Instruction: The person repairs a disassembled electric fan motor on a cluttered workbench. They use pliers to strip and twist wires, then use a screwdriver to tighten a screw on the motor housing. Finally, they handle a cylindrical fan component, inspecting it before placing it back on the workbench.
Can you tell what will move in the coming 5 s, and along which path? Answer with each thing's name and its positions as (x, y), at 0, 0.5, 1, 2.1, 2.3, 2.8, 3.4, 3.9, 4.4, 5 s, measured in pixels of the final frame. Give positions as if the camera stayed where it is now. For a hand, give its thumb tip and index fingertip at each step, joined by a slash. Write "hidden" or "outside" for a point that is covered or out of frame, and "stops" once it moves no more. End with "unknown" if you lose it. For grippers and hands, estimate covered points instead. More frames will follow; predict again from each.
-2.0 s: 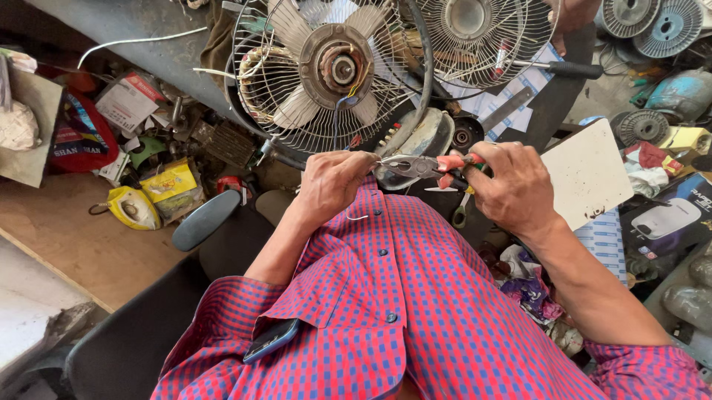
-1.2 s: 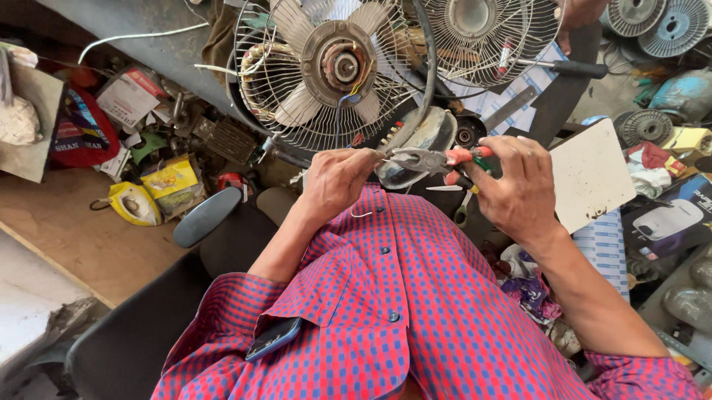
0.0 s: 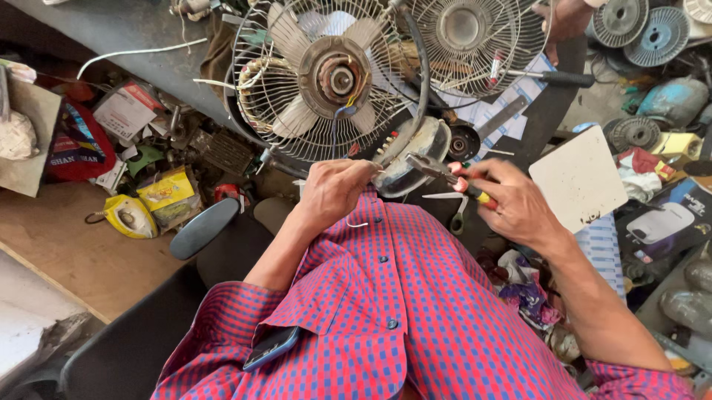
red-handled pliers: (452, 178) (436, 173) (437, 197) (418, 162) (416, 160) (407, 155) (411, 148) (411, 156) (422, 165) (424, 167)
short white wire: (356, 223) (351, 221) (357, 225) (377, 174) (379, 171) (381, 165) (382, 158) (365, 154) stops
left hand: (367, 177)/(373, 171) (368, 174)/(371, 171) (371, 179)/(378, 172) (387, 137)/(387, 140) (385, 136)/(387, 139) (384, 137)/(382, 144) (388, 136)/(382, 141) (388, 136)/(391, 146) (389, 132)/(398, 143) (391, 134)/(399, 145)
right hand: (483, 203)/(464, 183) (471, 171)/(456, 158) (478, 224)/(471, 232) (425, 199)/(409, 174) (429, 198)/(419, 163) (418, 195)/(416, 175) (420, 181)/(419, 167) (417, 189)/(411, 172) (435, 202)/(429, 169) (437, 203)/(431, 187)

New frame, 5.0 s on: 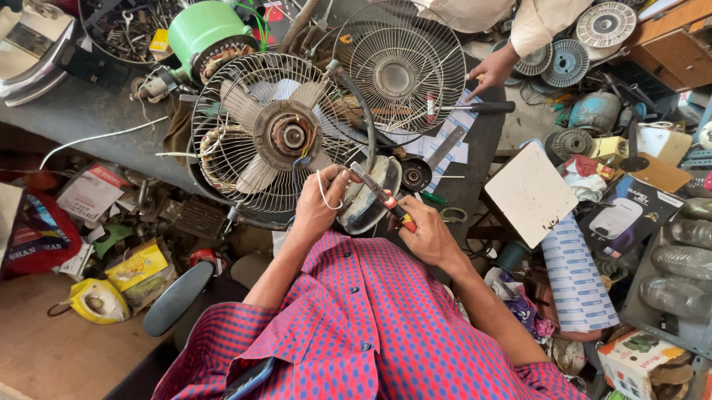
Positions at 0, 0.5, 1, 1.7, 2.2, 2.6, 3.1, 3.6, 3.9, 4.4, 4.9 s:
red-handled pliers: (385, 198) (391, 192) (394, 197) (421, 186) (413, 186) (404, 186) (411, 218) (397, 196) (393, 191) (404, 219) (435, 229)
short white wire: (324, 192) (331, 200) (337, 203) (327, 211) (320, 216) (330, 221) (340, 244) (329, 238) (328, 238) (332, 248) (311, 227)
left hand: (347, 173)/(357, 182) (346, 171)/(350, 176) (351, 174)/(352, 177) (343, 178)/(349, 179) (348, 187)/(355, 189) (349, 193)/(345, 196) (345, 208)/(352, 199) (336, 197)/(335, 196) (335, 200)/(336, 195) (339, 212)/(344, 204) (328, 189)/(331, 187)
right hand: (403, 228)/(396, 215) (412, 213)/(406, 202) (413, 229)/(398, 228) (427, 217)/(410, 201) (447, 190)/(426, 178) (433, 183)/(421, 177) (441, 244)/(420, 248) (429, 194)/(413, 184) (425, 190)/(409, 180) (439, 233)/(424, 243) (438, 244)/(441, 233)

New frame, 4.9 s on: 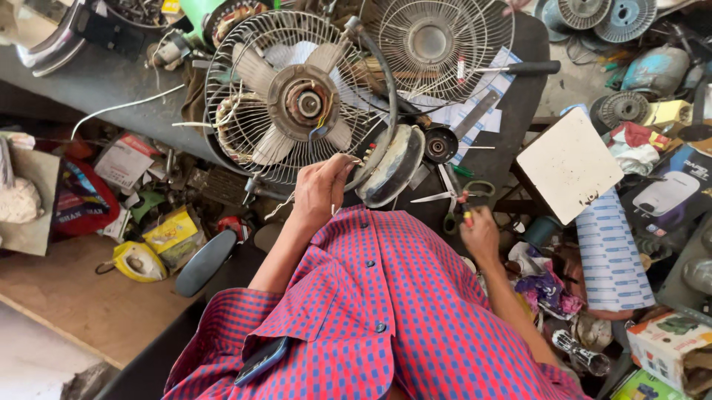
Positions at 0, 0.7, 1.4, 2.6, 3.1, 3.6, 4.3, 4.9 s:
red-handled pliers: (463, 207) (439, 200) stops
short white wire: (333, 204) (336, 199) (361, 194) (372, 186) (361, 186) (360, 160) (350, 120) (336, 134)
table fan with cage and exposed motor: (305, 102) (305, 102) (305, 102) (305, 102) (305, 102) (305, 102) (299, 89) (302, 94)
left hand: (351, 166)/(354, 163) (362, 160)/(368, 159) (371, 167)/(370, 167) (370, 179)/(368, 180) (374, 166)/(366, 171) (357, 157)/(354, 163) (298, 154)/(297, 155) (284, 146)/(284, 146)
right hand: (465, 222)/(469, 211) (429, 175)/(431, 161) (384, 161)/(386, 153) (385, 180)/(388, 170) (380, 158)/(379, 154) (368, 144)/(364, 138) (349, 122)/(347, 117) (350, 122)/(347, 118)

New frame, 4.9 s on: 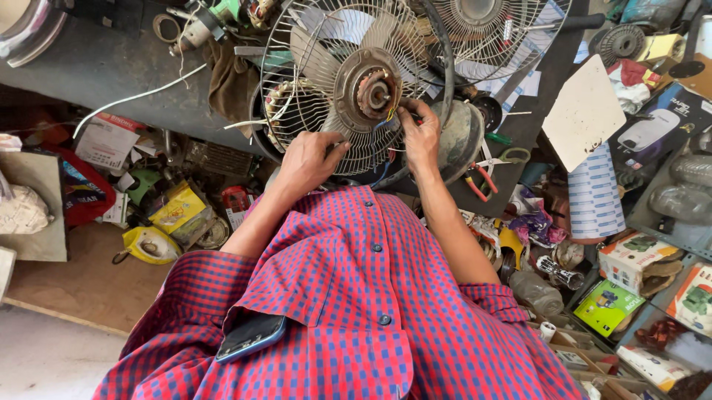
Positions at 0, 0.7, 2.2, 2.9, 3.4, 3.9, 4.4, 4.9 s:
short white wire: (385, 121) (386, 122) (393, 118) (398, 116) (397, 115) (395, 114) (394, 111) (393, 108)
left hand: (348, 146)/(342, 142) (346, 136)/(343, 132) (351, 137)/(347, 133) (362, 134)/(360, 130) (371, 123)/(364, 107) (378, 115)/(390, 76) (381, 104)/(418, 70) (382, 103)/(419, 66)
right hand: (400, 109)/(397, 104) (397, 114)/(397, 108) (398, 114)/(396, 106) (403, 111)/(399, 105) (397, 110)/(397, 102) (395, 113)/(399, 98) (390, 107)/(393, 94) (389, 104)/(393, 89)

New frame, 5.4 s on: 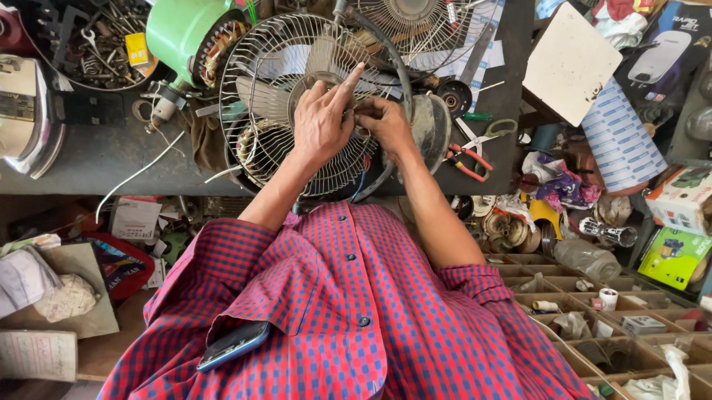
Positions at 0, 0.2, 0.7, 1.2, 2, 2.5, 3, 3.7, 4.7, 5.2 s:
short white wire: (356, 114) (362, 126) (375, 120) (373, 146) (388, 147) (393, 141) (371, 135) (360, 128) (365, 112) (366, 110)
left hand: (347, 113)/(356, 61) (346, 107)/(349, 58) (340, 114)/(315, 64) (350, 154)/(325, 107) (357, 171)/(336, 144) (369, 161)/(362, 130) (361, 148)/(337, 118) (366, 144)/(345, 115) (367, 125)/(344, 86) (366, 121)/(341, 83)
right hand: (359, 119)/(356, 110) (364, 122)/(358, 114) (381, 126)/(375, 109) (381, 159)/(373, 144) (408, 137)/(401, 135) (419, 125)/(407, 124) (385, 134)/(381, 127) (361, 118)/(356, 115) (364, 112)/(359, 107) (372, 111)/(369, 107)

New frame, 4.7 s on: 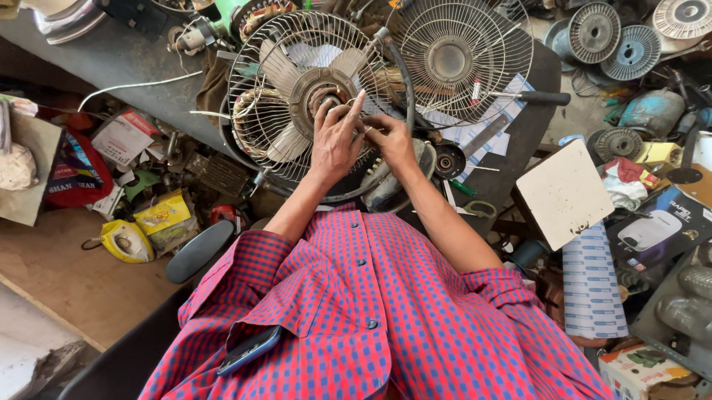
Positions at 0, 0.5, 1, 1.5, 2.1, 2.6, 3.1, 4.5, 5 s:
short white wire: (366, 127) (368, 124) (365, 125) (371, 126) (369, 124) (367, 123) (368, 122) (355, 125) (350, 122)
left hand: (362, 136)/(357, 90) (363, 132)/(356, 86) (364, 131)/(351, 83) (365, 131)/(352, 83) (368, 130)/(353, 82) (364, 129)/(352, 82) (365, 127)/(353, 78) (343, 95)/(341, 45) (340, 82)/(339, 35)
right hand: (366, 129)/(364, 123) (373, 128)/(372, 125) (370, 125)/(370, 122) (378, 130)/(375, 123) (373, 128)/(377, 112) (370, 129)/(370, 122) (370, 130)/(372, 124) (367, 126)/(369, 123) (352, 126)/(356, 123)

